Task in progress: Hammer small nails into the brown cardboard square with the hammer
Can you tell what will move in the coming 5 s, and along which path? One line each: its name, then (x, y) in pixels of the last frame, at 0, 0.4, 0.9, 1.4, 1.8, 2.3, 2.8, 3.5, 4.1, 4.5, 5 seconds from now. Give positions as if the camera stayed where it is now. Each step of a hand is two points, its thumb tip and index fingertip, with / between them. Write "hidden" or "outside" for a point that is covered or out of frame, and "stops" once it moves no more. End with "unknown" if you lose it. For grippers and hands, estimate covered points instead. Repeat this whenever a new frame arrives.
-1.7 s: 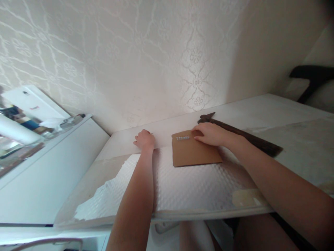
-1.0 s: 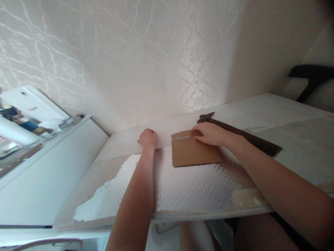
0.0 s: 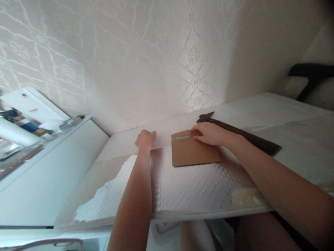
small metal nail: hidden hidden (161, 131) (174, 128) (179, 131) (181, 131) (184, 130) (184, 128) (190, 134) stops
left hand: (153, 135)/(151, 136) (155, 138)/(154, 137) (158, 133)/(161, 133) (175, 128)/(174, 129) (181, 132)/(180, 132) (182, 132)/(181, 133) (184, 130)/(182, 131) (183, 128)/(185, 128) (191, 136)/(193, 135) stops
right hand: (194, 137)/(191, 133) (194, 137)/(191, 133) (194, 137)/(191, 133) (190, 135)/(188, 136) (189, 135)/(188, 138) (189, 136)/(187, 138) (190, 131)/(186, 131) (192, 126)/(188, 125) stops

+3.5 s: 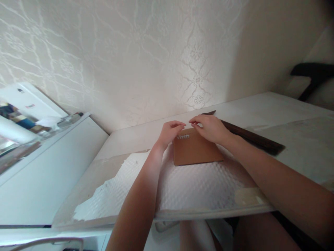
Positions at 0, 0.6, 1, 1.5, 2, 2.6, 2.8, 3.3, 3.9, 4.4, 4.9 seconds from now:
dark wooden-handled hammer: (236, 130) (236, 130) (236, 130) (236, 130) (236, 130) (235, 129) (234, 128) (235, 120) (227, 117) stops
small metal nail: (185, 126) (191, 132) (191, 135) (191, 135) (191, 135) (191, 134) (190, 135) (191, 134) (191, 135) (191, 135) hidden
left hand: (184, 127)/(186, 126) (192, 135)/(194, 134) (192, 136)/(194, 136) (191, 135)/(194, 136) (191, 135)/(193, 136) (190, 132)/(192, 136) (190, 131)/(193, 135) (188, 128)/(191, 133) (187, 131)/(190, 131) stops
right hand: (193, 124)/(189, 124) (193, 124)/(190, 124) (193, 125)/(190, 125) (194, 125)/(191, 126) (194, 125)/(191, 125) (217, 125)/(215, 117) (218, 124)/(216, 117) (217, 118)/(212, 113) (211, 122)/(202, 119) stops

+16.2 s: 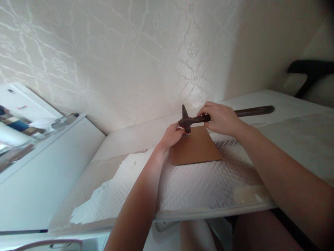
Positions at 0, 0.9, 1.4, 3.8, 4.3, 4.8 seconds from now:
dark wooden-handled hammer: (225, 115) (225, 113) (277, 100) (309, 109) stops
left hand: (184, 132)/(188, 130) (184, 131)/(186, 130) (185, 152)/(179, 131) (170, 153)/(162, 145) stops
right hand: (208, 120)/(198, 119) (207, 114)/(200, 108) (263, 98)/(263, 92) unknown

